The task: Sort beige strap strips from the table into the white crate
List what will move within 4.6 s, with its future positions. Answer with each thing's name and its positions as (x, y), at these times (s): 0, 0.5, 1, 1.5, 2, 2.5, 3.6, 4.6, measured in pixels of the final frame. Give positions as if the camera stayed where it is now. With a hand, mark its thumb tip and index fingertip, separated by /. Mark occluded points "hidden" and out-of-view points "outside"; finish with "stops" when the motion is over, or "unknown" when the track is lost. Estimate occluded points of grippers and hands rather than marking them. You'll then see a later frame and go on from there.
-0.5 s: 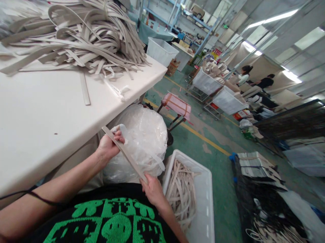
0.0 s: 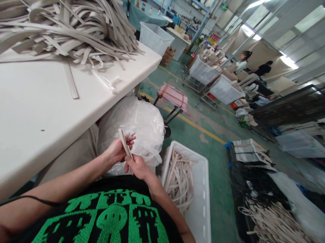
beige strap strip: (126, 147) (129, 160) (134, 155) (135, 153) (133, 155) (132, 155) (158, 141) (162, 157)
beige strap strip: (128, 151) (134, 159) (139, 155) (139, 154) (138, 154) (137, 154) (159, 151) (163, 165)
left hand: (129, 136)/(131, 136) (125, 134)/(127, 134) (128, 137)/(131, 137) (128, 137)/(131, 137) (127, 136)/(130, 137) (126, 136)/(130, 137) (155, 145)/(153, 153) (170, 159)/(165, 164)
right hand: (125, 157)/(123, 163) (133, 170)/(129, 176) (134, 166)/(132, 172) (134, 165)/(133, 171) (133, 166)/(132, 172) (133, 167)/(133, 173) (151, 155)/(147, 159) (160, 169)/(153, 174)

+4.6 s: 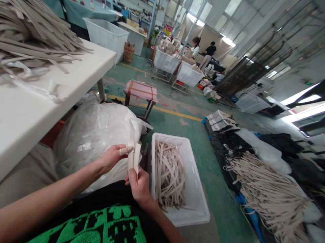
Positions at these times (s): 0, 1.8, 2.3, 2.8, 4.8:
beige strap strip: (132, 152) (136, 154) (150, 164) (170, 179) (131, 177)
beige strap strip: (137, 159) (131, 171) (141, 177) (143, 199) (149, 175)
left hand: (137, 151)/(135, 158) (138, 163)/(137, 168) (144, 173)/(143, 178) (154, 188)/(152, 192) (136, 150)/(139, 160)
right hand: (133, 164)/(129, 171) (126, 175)/(125, 180) (132, 178)/(131, 185) (130, 191)/(134, 196) (137, 190)/(134, 200)

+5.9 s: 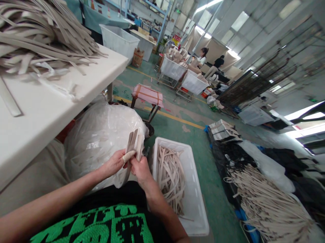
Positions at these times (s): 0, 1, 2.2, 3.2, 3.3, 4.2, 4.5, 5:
beige strap strip: (129, 154) (166, 178) hidden hidden hidden hidden hidden hidden
beige strap strip: (140, 151) (211, 177) (162, 160) (134, 150) (127, 149) (127, 143) (129, 142) (118, 160)
left hand: (136, 151)/(129, 163) (136, 184)/(132, 184) unknown
right hand: (129, 154)/(126, 164) (188, 172)/(186, 174) (158, 163)/(154, 164) (125, 156)/(118, 160) (116, 157)/(111, 162) (117, 152)/(118, 154) (120, 148)/(120, 152) (108, 175)/(109, 187)

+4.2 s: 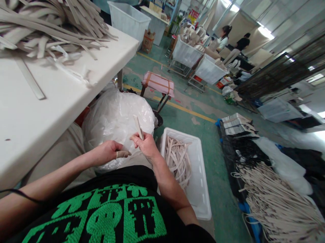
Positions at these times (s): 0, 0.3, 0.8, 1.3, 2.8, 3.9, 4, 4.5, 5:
beige strap strip: (139, 130) (141, 129) (131, 146) (131, 146) (159, 136) (152, 144) (154, 145) (165, 146) (165, 144)
beige strap strip: hidden hidden hidden hidden (158, 160) (147, 163) (151, 158) (161, 168) (164, 163)
left hand: (129, 155)/(127, 158) (131, 154)/(131, 158) (128, 128)/(131, 129) (129, 125)/(130, 129) (164, 147)/(159, 154) (158, 147)/(156, 153) (158, 149)/(156, 158) (165, 157)/(165, 165) (167, 155)/(163, 164)
right hand: (130, 137)/(130, 140) (133, 134)/(132, 138) (122, 158)/(123, 168) (122, 156)/(121, 166) (153, 154)/(142, 159) (143, 158)/(133, 164) (145, 156)/(134, 161) (152, 162)/(141, 164) (157, 156)/(146, 168)

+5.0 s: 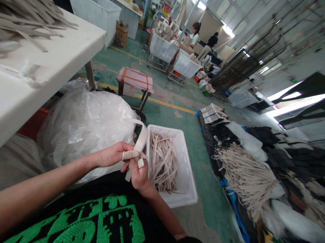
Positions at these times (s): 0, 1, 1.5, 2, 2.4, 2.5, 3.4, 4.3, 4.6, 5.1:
beige strap strip: (141, 143) (145, 152) (155, 171) (138, 165) (127, 160) (120, 158) (122, 169) (108, 138) (101, 155) (97, 158)
beige strap strip: (141, 163) (137, 172) (139, 167) (140, 161) (141, 157) (149, 155) (135, 177) (121, 147) (116, 150) (109, 150)
left hand: (141, 155)/(140, 164) (139, 169)/(145, 175) (150, 194)/(145, 198) unknown
right hand: (133, 158)/(123, 172) (128, 168)/(122, 172) unknown

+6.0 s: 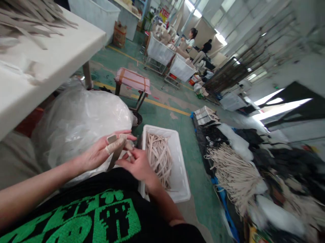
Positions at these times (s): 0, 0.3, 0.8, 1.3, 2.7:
beige strap strip: (117, 154) (141, 152) (200, 123) hidden hidden
beige strap strip: (130, 155) (159, 141) (226, 127) (186, 149) (125, 141)
left hand: (127, 139)/(131, 140) (137, 154)/(140, 140) (97, 152)/(98, 145) unknown
right hand: (119, 158)/(120, 153) (146, 146)/(145, 152) (214, 121)/(208, 118) (185, 147)/(183, 148) (112, 134)/(114, 138)

